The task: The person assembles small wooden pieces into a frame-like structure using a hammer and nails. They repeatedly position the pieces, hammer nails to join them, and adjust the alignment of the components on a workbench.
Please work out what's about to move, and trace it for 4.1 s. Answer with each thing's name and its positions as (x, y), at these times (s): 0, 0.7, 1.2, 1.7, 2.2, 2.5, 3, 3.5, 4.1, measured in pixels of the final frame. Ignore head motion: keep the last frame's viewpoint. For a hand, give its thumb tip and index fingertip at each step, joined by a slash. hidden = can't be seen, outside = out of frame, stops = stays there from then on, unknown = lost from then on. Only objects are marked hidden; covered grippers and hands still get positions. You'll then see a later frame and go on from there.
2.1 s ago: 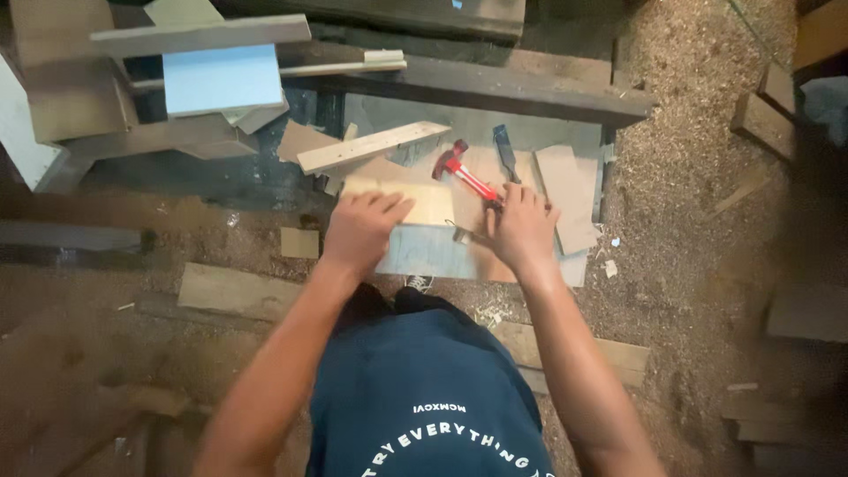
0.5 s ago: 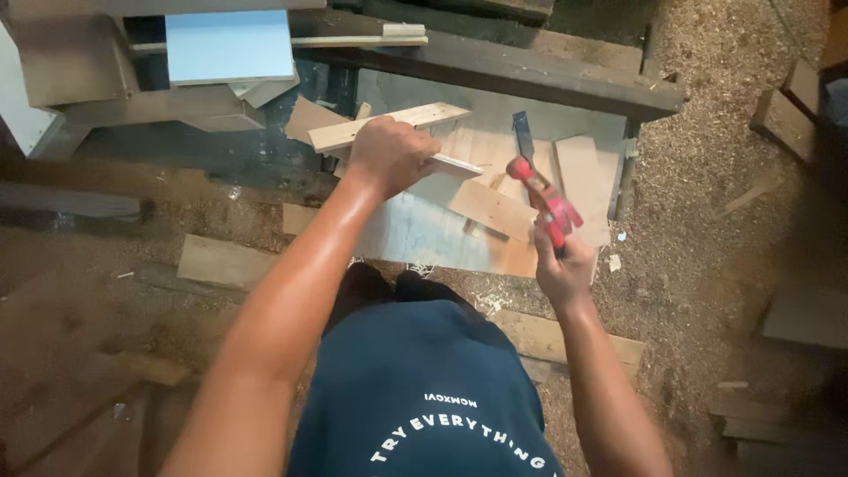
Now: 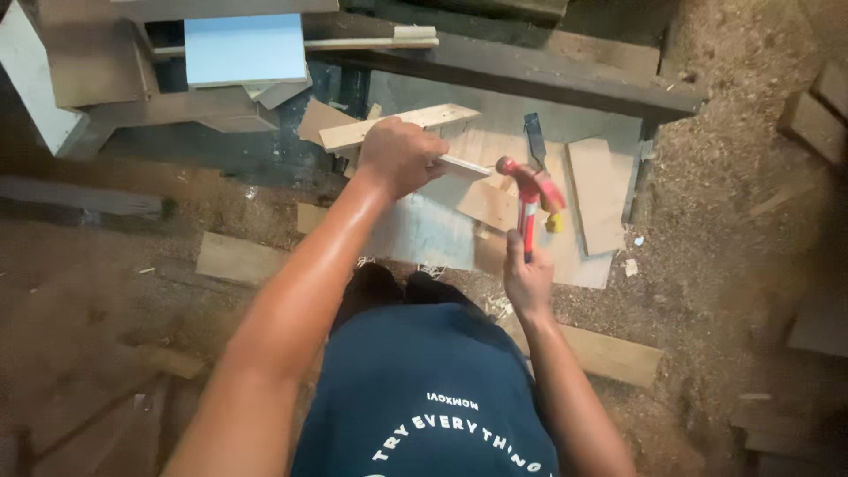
red claw hammer: (529, 219) (521, 240) (514, 227) (508, 207) (501, 183) (496, 186) (546, 215) (555, 211) (544, 199)
pale square plywood piece: (431, 162) (426, 170) (420, 165) (419, 163) (416, 176) (415, 196) (441, 184) (442, 183) (435, 161)
left hand: (445, 169)/(433, 159) (462, 185)/(434, 170) (457, 185)/(435, 168) (444, 167)/(434, 165) (437, 185)/(431, 187) (434, 222)/(440, 200) (461, 232)/(474, 164) (468, 233)/(477, 163) (479, 200)/(457, 130)
right hand: (518, 235)/(514, 263) (504, 251)/(496, 274) (499, 244)/(490, 267) (500, 235)/(495, 258) (513, 215)/(522, 204) (508, 209)/(516, 202) (547, 239)/(533, 261) (564, 230)/(568, 262) (553, 213)/(558, 246)

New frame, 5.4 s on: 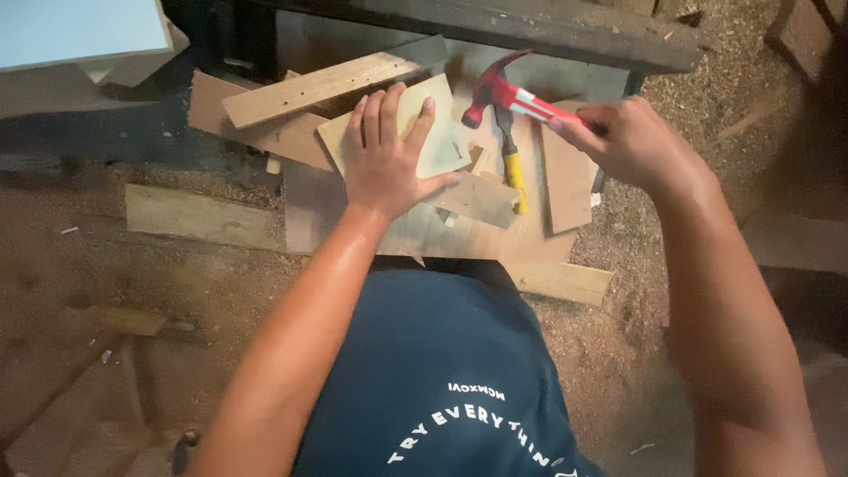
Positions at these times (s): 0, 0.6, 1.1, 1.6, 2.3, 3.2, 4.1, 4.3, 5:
red claw hammer: (541, 111) (511, 97) (500, 119) (491, 110) (529, 115) (537, 130) (503, 135) (498, 122) (528, 187)
left hand: (456, 179)/(430, 100) (456, 177)/(429, 100) (455, 177)/(427, 107) (456, 176)/(422, 106) (450, 177)/(423, 99) (450, 179)/(424, 101) (450, 181)/(421, 100) (450, 180)/(422, 99) (440, 167)/(423, 106)
right hand: (552, 128)/(569, 131) (528, 121)/(565, 119) (506, 136)/(551, 127) (505, 131)/(543, 128) (554, 129)/(576, 140) (552, 136)/(576, 155) (522, 157)/(562, 157) (509, 148)/(553, 144) (519, 223)/(529, 217)

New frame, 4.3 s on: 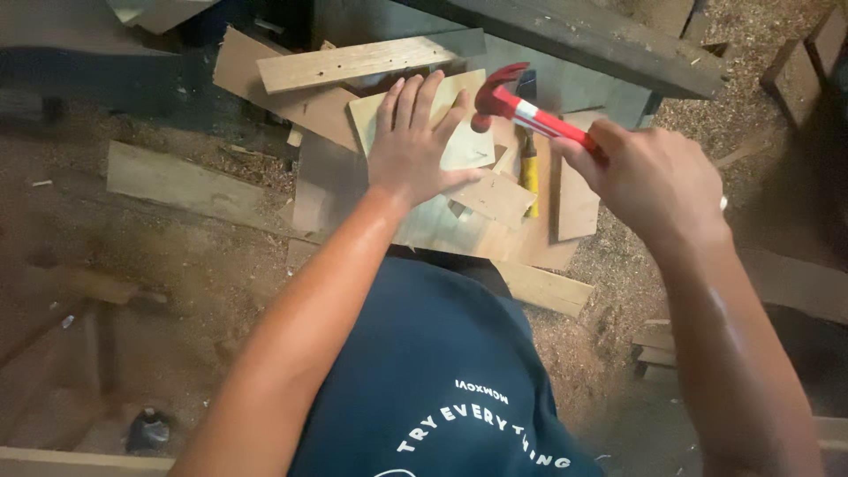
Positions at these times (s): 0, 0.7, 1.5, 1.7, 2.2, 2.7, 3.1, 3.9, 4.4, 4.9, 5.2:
red claw hammer: (546, 123) (558, 191) (600, 230) (628, 239) (577, 230) (493, 224) (482, 219) (502, 194) (541, 204) (520, 207) (524, 207)
pale square plywood piece: (424, 130) (424, 137) (479, 138) (472, 151) (430, 132) (434, 128) (442, 131) (449, 131) (422, 123) stops
left hand: (479, 176)/(466, 91) (472, 161)/(464, 98) (492, 146)/(512, 118) (495, 156)/(512, 119) (465, 177)/(463, 95) (469, 172)/(464, 91) (465, 156)/(454, 83) (473, 170)/(457, 80) (484, 152)/(483, 127) (486, 145)/(485, 131) (486, 146)/(486, 133)
right hand: (556, 149)/(595, 151) (546, 225)/(555, 220) (597, 283)/(590, 263) (636, 295)/(606, 268) (555, 255)/(568, 236) (494, 244)/(502, 232) (483, 229)/(491, 215) (501, 210)/(504, 215) (539, 224)/(522, 232) (518, 228)/(507, 234) (516, 228)/(505, 234)

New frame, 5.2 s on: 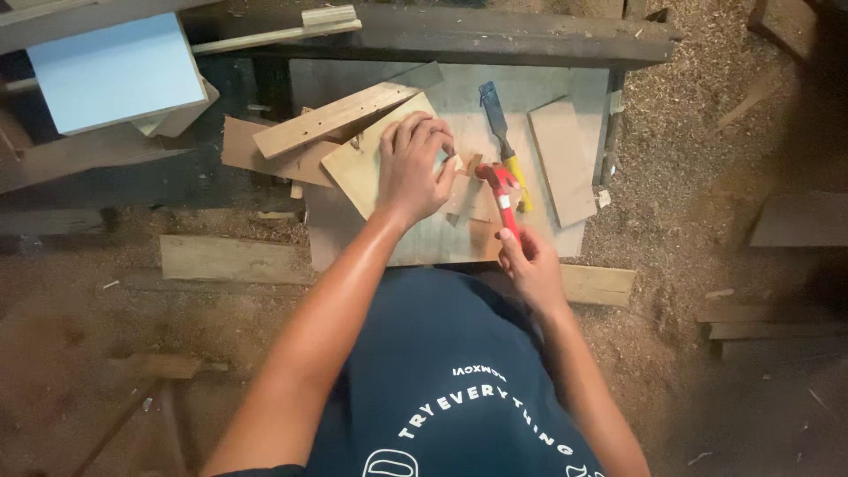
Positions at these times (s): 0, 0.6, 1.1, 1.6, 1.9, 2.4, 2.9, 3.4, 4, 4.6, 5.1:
red claw hammer: (507, 212) (504, 212) (533, 219) (551, 215) (536, 193) (471, 196) (440, 226) (436, 248) (444, 247) (454, 263) (455, 257)
pale square plywood piece: (392, 156) (390, 152) (394, 149) (428, 149) (410, 161) (418, 177) (431, 168) (432, 173) (431, 172) (435, 179) (432, 180)
left hand: (452, 163)/(448, 151) (450, 161)/(447, 150) (445, 181)/(407, 108) (430, 205)/(455, 135) (437, 200)/(458, 154) (446, 145)/(412, 105) (452, 139)/(419, 100) stops
right hand: (503, 232)/(496, 240) (501, 236)/(497, 244) (542, 243)/(536, 221) (525, 222)/(533, 219) (508, 184)/(526, 208) (439, 179)/(463, 203) (400, 224)/(418, 234) (405, 307)/(399, 289) (379, 308)/(374, 288) (390, 286)/(383, 266) (407, 299)/(408, 293)

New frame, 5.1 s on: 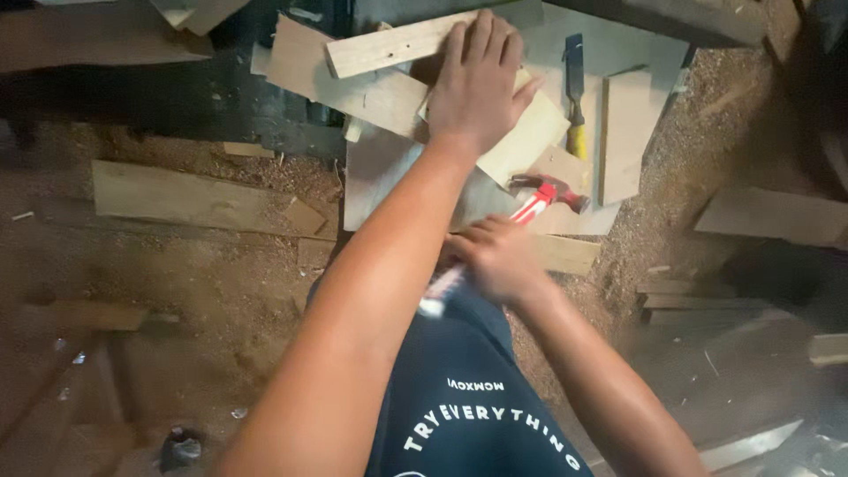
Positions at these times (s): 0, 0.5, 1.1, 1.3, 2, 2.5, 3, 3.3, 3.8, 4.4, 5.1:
red claw hammer: (519, 219) (530, 221) (503, 217) (503, 216) (499, 212) (702, 250) outside (823, 225) (588, 161) (613, 159) (629, 153)
pale square plywood piece: (497, 126) (502, 128) (499, 130) (499, 126) (501, 124) (498, 130) (502, 106) (494, 89) (497, 83) (484, 87) (483, 85)
left hand: (540, 82)/(511, 30) (536, 88)/(508, 41) (539, 85)/(512, 47) (537, 83)/(514, 51) (540, 84)/(520, 51) (546, 81)/(506, 44) (506, 52)/(472, 48) (501, 63)/(469, 56) (501, 65)/(463, 48) (493, 60)/(447, 36) (491, 60)/(449, 44)
right hand: (457, 258)/(457, 252) (491, 255)/(520, 259) (445, 281)/(456, 269) (441, 278)/(451, 267) (427, 267)/(435, 254) (717, 226)/(721, 215) (835, 227)/(836, 231) (732, 216)/(700, 246) (569, 207)/(565, 204) (601, 203)/(606, 201) (600, 203)/(601, 197)

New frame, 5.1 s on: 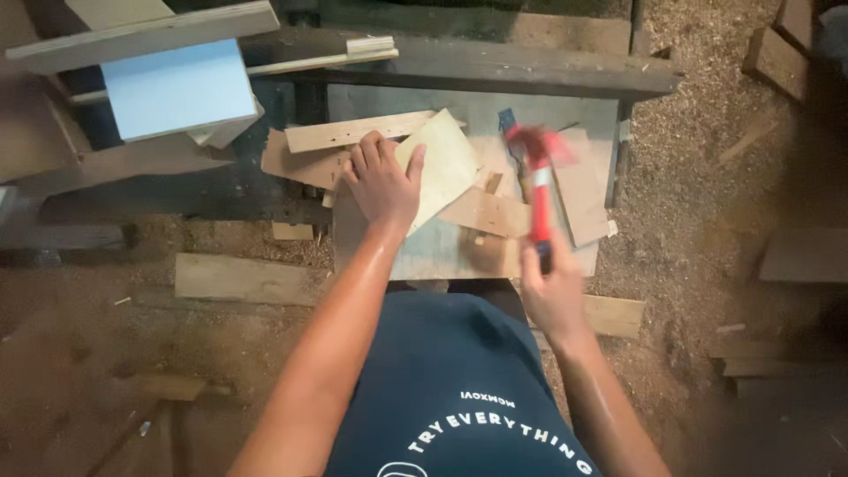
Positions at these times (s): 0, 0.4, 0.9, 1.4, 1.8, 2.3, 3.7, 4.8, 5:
red claw hammer: (541, 199) (552, 186) (517, 185) (514, 189) (513, 190) (540, 203) (496, 239) (529, 192) (508, 191)
left hand: (423, 150)/(393, 145) (421, 147)/(391, 142) (419, 145)/(391, 143) (419, 145)/(389, 142) (420, 145)/(391, 143) (418, 143)/(389, 141) (417, 142)/(388, 138) (410, 148)/(376, 137) (408, 145)/(380, 137)
right hand: (525, 244)/(531, 239) (536, 234)/(538, 234) (527, 223)/(538, 221) (526, 224)/(540, 226) (519, 228)/(528, 230) (530, 235)/(536, 232) (510, 250)/(525, 240) (538, 210)/(565, 219) (520, 209)/(545, 215)

